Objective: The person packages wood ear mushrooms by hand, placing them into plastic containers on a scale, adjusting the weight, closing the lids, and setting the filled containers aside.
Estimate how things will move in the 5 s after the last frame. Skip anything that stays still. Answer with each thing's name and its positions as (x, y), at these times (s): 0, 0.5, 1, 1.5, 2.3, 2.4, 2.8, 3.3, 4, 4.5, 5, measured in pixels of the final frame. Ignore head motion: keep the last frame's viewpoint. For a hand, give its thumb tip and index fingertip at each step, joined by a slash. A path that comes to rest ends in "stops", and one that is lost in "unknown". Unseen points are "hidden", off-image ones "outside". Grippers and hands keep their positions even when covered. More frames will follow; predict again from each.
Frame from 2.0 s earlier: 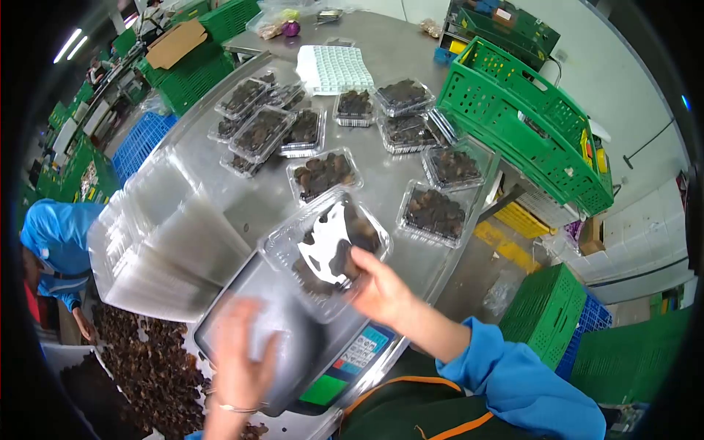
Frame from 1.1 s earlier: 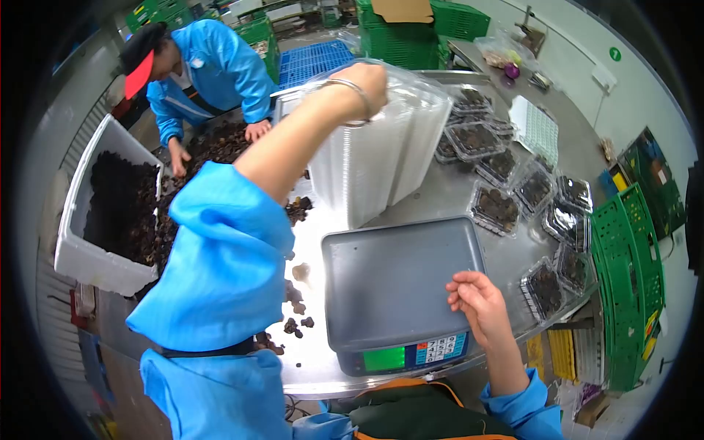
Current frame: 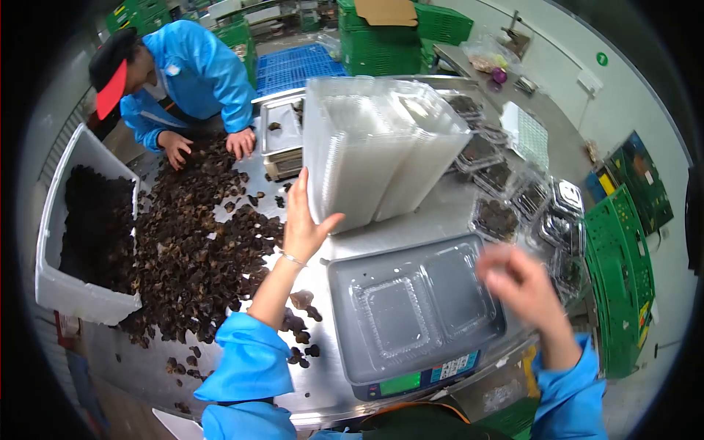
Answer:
clear plastic clamshell container: (424, 302) (424, 302) (424, 302) (424, 302) (424, 302) (424, 302) (424, 302) (424, 302) (429, 311) (422, 317) (468, 300)
stack of empty clear containers: (380, 148) (385, 163) (407, 171) stops
handful of wood ear mushrooms: hidden hidden hidden (238, 341) (373, 312) (409, 316) (406, 316) (406, 316) (420, 319) (430, 320) (483, 304)
left hand: (337, 216)/(301, 171) (336, 242)/(322, 207) (229, 284)/(210, 269) (228, 386)/(201, 366) (357, 352)/(356, 289) (393, 349)/(403, 293) (356, 331)/(359, 300) (269, 373)/(266, 365) (382, 309)/(375, 290) (376, 328)/(375, 326) (434, 336)/(433, 336)
right hand: (479, 284)/(477, 264) (378, 201)/(399, 183) (424, 192)/(421, 153) (253, 274)/(263, 248) (382, 289)/(358, 297) (422, 297)/(399, 305) (488, 337)/(482, 313) (481, 345)/(477, 334) (517, 309)/(503, 301) (452, 363)/(452, 357) (511, 331)/(514, 306)

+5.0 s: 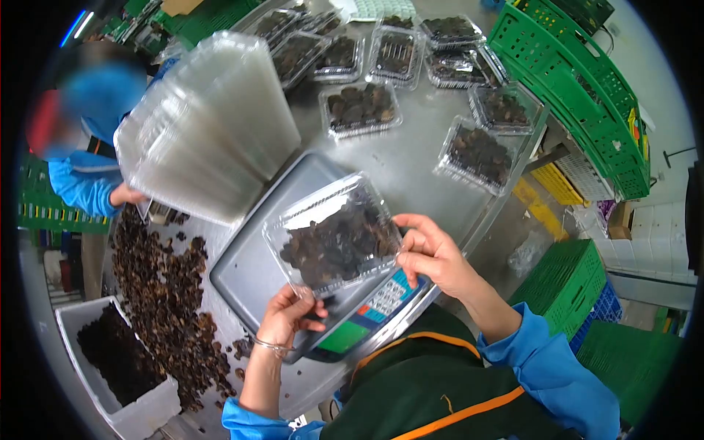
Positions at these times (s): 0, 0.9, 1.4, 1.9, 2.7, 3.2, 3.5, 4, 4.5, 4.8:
clear plastic clamshell container: (333, 236) (317, 216) (439, 116) hidden hidden hidden (440, 95) stops
clear plastic clamshell container: hidden hidden (203, 214) (243, 314) (248, 317) stops
handful of wood ear mushrooms: (337, 242) (315, 210) (437, 116) hidden hidden hidden (440, 94) stops
handful of wood ear mushrooms: hidden hidden hidden hidden (195, 343) (189, 324) (268, 296) stops
left hand: (310, 298)/(312, 297) (156, 160)/(153, 146) (236, 285)/(229, 266) (253, 370)/(225, 366) (205, 353)/(182, 339) (206, 348)/(169, 314) (275, 325)/(236, 278) (210, 374)/(205, 374) (245, 363)/(239, 359) (270, 336)/(248, 320)
right hand: (401, 256)/(394, 216) (362, 174)/(359, 167) (486, 114)/(479, 113) (200, 303)/(188, 283) (178, 332)/(190, 337) (165, 309)/(181, 313) (262, 306)/(270, 274) (464, 230)/(462, 235) (367, 299)/(366, 291) (291, 312)/(278, 298)

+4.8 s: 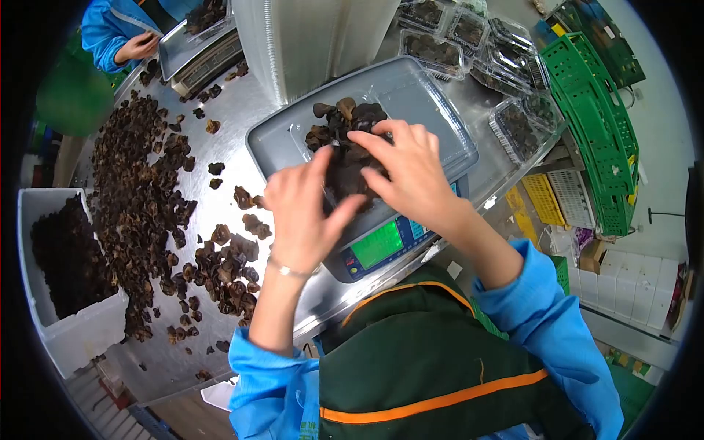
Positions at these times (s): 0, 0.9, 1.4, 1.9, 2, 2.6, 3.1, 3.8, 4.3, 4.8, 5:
clear plastic clamshell container: (374, 121) (374, 121) (392, 145) (354, 169) (356, 168) (417, 111) (508, 51) stops
clear plastic clamshell container: hidden hidden hidden hidden hidden hidden hidden (383, 129) (173, 220) stops
handful of wood ear mushrooms: (347, 143) (347, 143) (365, 155) (349, 168) (350, 169) (412, 110) (508, 51) stops
left hand: (332, 202)/(319, 170) (156, 262)/(134, 265) (328, 147)/(323, 134) (287, 167)/(288, 168) (292, 174)/(294, 176) (389, 106)/(387, 112) outside (298, 272)/(252, 267) (151, 269)/(136, 263) (168, 248)/(141, 232) (154, 239)/(139, 218)
right hand: (381, 169)/(374, 147) (507, 146)/(497, 143) (487, 117)/(477, 124) (415, 212)/(429, 196) (411, 220)/(416, 209) (499, 134)/(496, 127) (536, 86)/(534, 87) (427, 144)/(428, 135) (174, 236)/(163, 210) (144, 214)/(159, 211) (136, 208)/(141, 221)

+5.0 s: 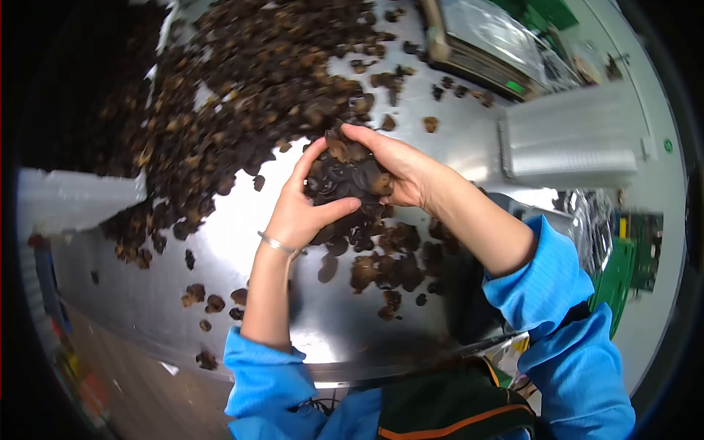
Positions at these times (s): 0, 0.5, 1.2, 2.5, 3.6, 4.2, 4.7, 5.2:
clear plastic clamshell container: (558, 289) (558, 289) (558, 289) (574, 265) (559, 261) stops
handful of wood ear mushrooms: (347, 176) (600, 268) (581, 285) (570, 280) (562, 279) (547, 269) stops
single dark wood ear mushroom: hidden hidden hidden hidden hidden hidden (583, 289) (586, 313)
left hand: (361, 205)/(329, 140) (594, 271)/(615, 239) (567, 257)/(571, 249) (535, 259)/(531, 243) (565, 288)/(569, 276) (556, 255)/(562, 249) (571, 267)/(571, 262) (583, 322)/(590, 302)
right hand: (349, 128)/(331, 148) (617, 241)/(605, 235) (577, 302)/(589, 283) (581, 286)/(583, 276) (590, 275)/(584, 272) (566, 301)/(567, 295) (583, 295)/(589, 288) (586, 323)/(586, 311)

